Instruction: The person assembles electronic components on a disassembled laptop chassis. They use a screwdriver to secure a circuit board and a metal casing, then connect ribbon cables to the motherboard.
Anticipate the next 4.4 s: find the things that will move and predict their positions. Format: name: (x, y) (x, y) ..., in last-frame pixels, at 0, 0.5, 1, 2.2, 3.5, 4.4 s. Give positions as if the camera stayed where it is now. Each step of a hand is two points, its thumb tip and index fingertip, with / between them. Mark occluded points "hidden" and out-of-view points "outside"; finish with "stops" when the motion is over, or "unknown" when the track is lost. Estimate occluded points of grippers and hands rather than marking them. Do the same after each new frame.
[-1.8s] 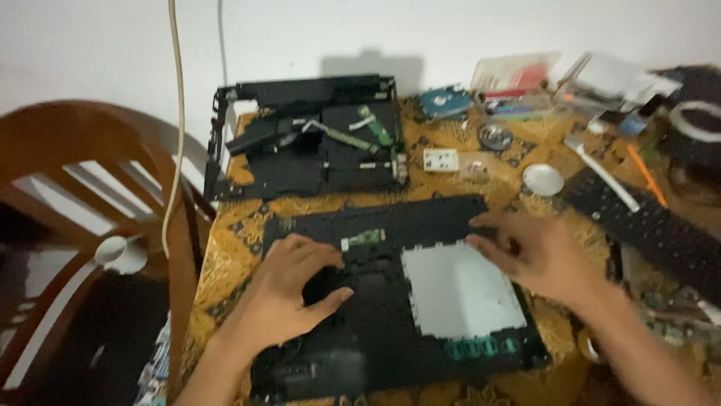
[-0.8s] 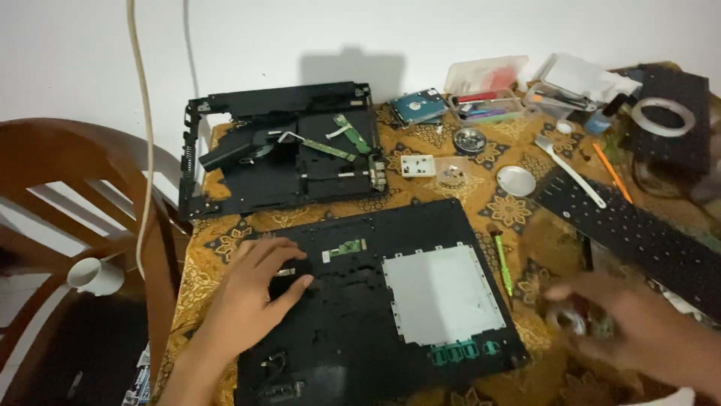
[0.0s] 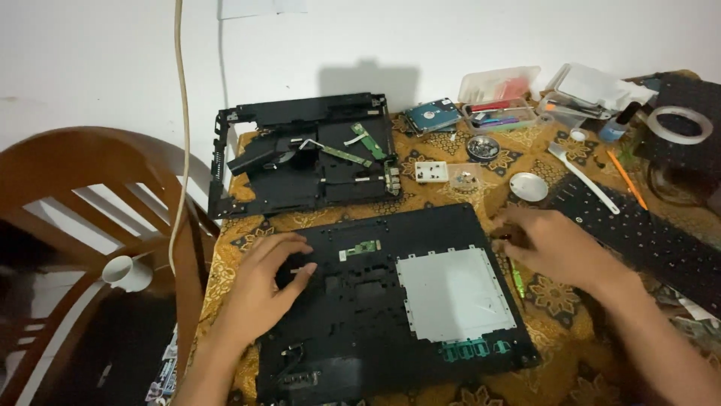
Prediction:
green screwdriver with black cap: (517, 276) (517, 276) (517, 276) (517, 276) (524, 233) (525, 218)
left hand: (313, 268)/(313, 249) (145, 251)/(159, 232) (142, 206)/(148, 197) (149, 376)/(160, 348) (314, 265)/(317, 261) (299, 262)/(304, 262)
right hand: (501, 250)/(496, 229) (505, 239)/(499, 221) (502, 251)/(498, 229) (509, 245)/(498, 223) (509, 243)/(504, 221) (530, 230)/(512, 203)

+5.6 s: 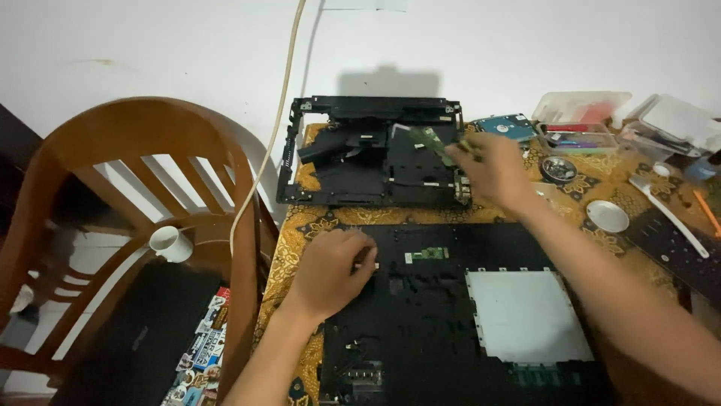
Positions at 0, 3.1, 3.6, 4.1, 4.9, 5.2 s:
green screwdriver with black cap: (467, 148) hidden (661, 383) (610, 345) (626, 381) (619, 380)
long green circuit board with ribbon cable: (435, 147) (577, 381) (554, 340) (551, 364) (554, 373) (556, 375)
left hand: (376, 252)/(375, 252) (497, 350)/(478, 334) (509, 361)/(471, 324) (526, 405)/(521, 356) (525, 382)/(513, 364) (523, 378)/(513, 365)
right hand: (454, 147)/(461, 160) (653, 364)/(672, 404) (621, 369)/(594, 333) (578, 372)/(565, 366) (582, 383)/(572, 364) (583, 381)/(576, 359)

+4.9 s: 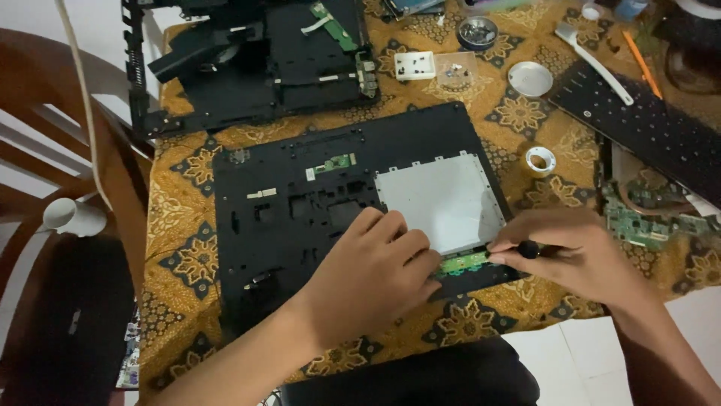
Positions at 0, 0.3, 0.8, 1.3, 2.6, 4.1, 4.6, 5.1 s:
green screwdriver with black cap: (541, 250) (535, 251) (556, 257) (555, 249) (554, 240) (566, 252) stops
right hand: (498, 263)/(488, 247) (499, 261)/(492, 242) (526, 251)/(520, 236) (514, 258)/(509, 247) (517, 257)/(500, 241) (531, 265)/(509, 242) (531, 262)/(508, 237) (532, 258)/(507, 237)

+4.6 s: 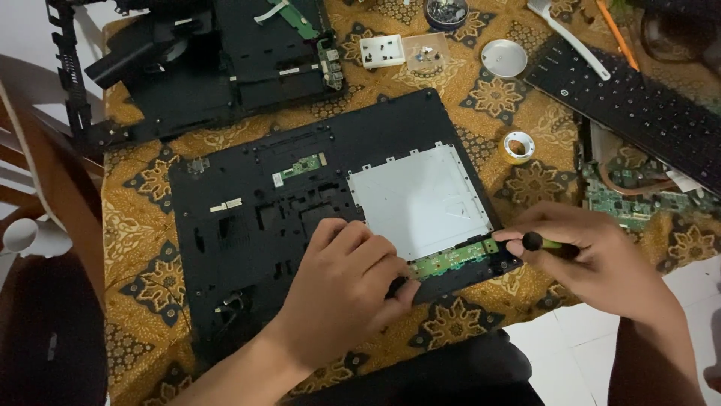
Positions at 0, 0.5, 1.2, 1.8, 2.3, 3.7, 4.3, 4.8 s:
green screwdriver with black cap: (550, 244) (550, 244) (531, 228) (550, 237) (545, 244) (550, 248) (550, 254) (548, 257)
left hand: (414, 277)/(401, 275) (419, 282)/(407, 273) (415, 280)/(409, 270) (415, 274)/(412, 274) (421, 283)/(413, 272) (420, 284)/(421, 271) stops
right hand: (516, 256)/(491, 230) (517, 252)/(491, 231) (494, 252)/(493, 249) (507, 254)/(494, 239) (509, 256)/(487, 226) (514, 255)/(497, 230) (523, 258)/(502, 231) (531, 257)/(502, 230)

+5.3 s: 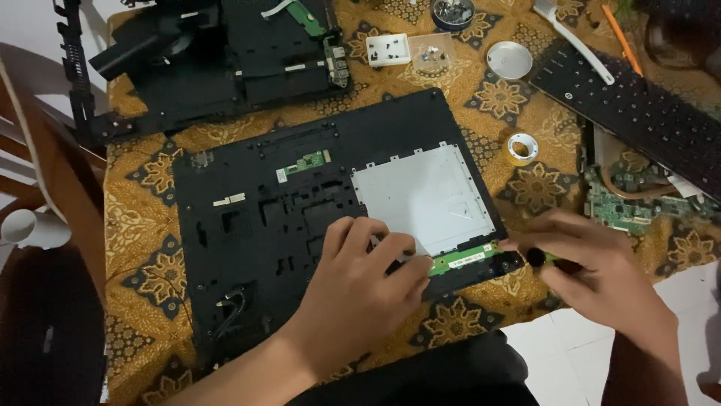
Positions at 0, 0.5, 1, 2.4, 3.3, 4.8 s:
green screwdriver with black cap: (551, 261) (543, 258) (559, 156) (465, 171) (490, 137) (436, 88)
round silver tin lid: (509, 60) (509, 60) (509, 60) (432, 179) stops
small white tray of screws: (388, 50) (388, 50) (388, 50) (388, 50) (388, 50) (394, 104)
left hand: (423, 274)/(422, 271) (424, 278)/(425, 276) (417, 266)/(420, 256) (372, 220)/(371, 202) (373, 227)/(374, 213) (378, 230)/(374, 216)
right hand: (533, 263)/(505, 241) (532, 262)/(501, 241) (544, 164)/(524, 139) (448, 204)/(422, 149) (463, 137)/(452, 138) (410, 118)/(395, 85)

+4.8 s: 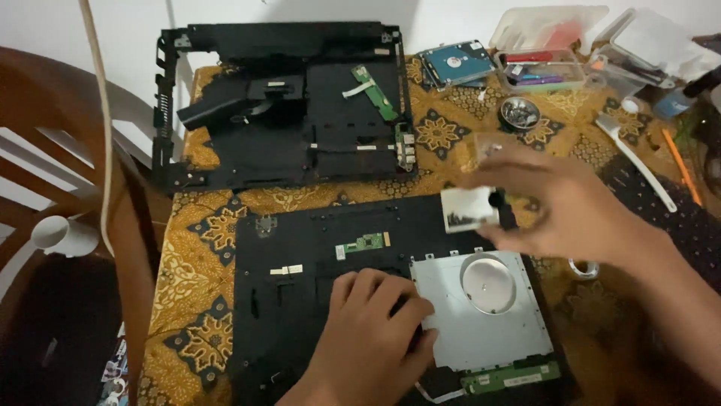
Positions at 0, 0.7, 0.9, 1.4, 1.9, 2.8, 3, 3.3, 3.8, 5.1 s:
green screwdriver with black cap: (513, 201) (540, 334) (548, 338) (586, 213) (532, 145) (600, 228) (593, 237) (599, 241) (548, 222) (535, 200)
small white tray of screws: (469, 209) (473, 313) (475, 316) (459, 297) (442, 281) (463, 153) (459, 153) (454, 150) stops
small clear plastic tray of parts: (493, 150) (493, 150) (493, 150) (493, 150) (493, 150) (538, 231) (533, 238) (539, 239) (486, 222) (466, 225)
left hand: (435, 331)/(432, 314) (457, 346)/(451, 298) (456, 351)/(446, 302) (444, 328)/(433, 290) (433, 310)/(418, 257) (452, 174)/(442, 135) (448, 169)/(442, 134) (437, 169)/(435, 132) (466, 251)/(468, 196) (329, 276)/(345, 261)
right hand: (481, 223)/(470, 188) (496, 336)/(471, 293) (499, 342)/(473, 295) (550, 233)/(541, 188) (519, 170)/(512, 121) (574, 259)/(554, 204) (570, 260)/(554, 209) (569, 264)/(556, 208) (514, 246)/(500, 195) (521, 195)/(507, 212)

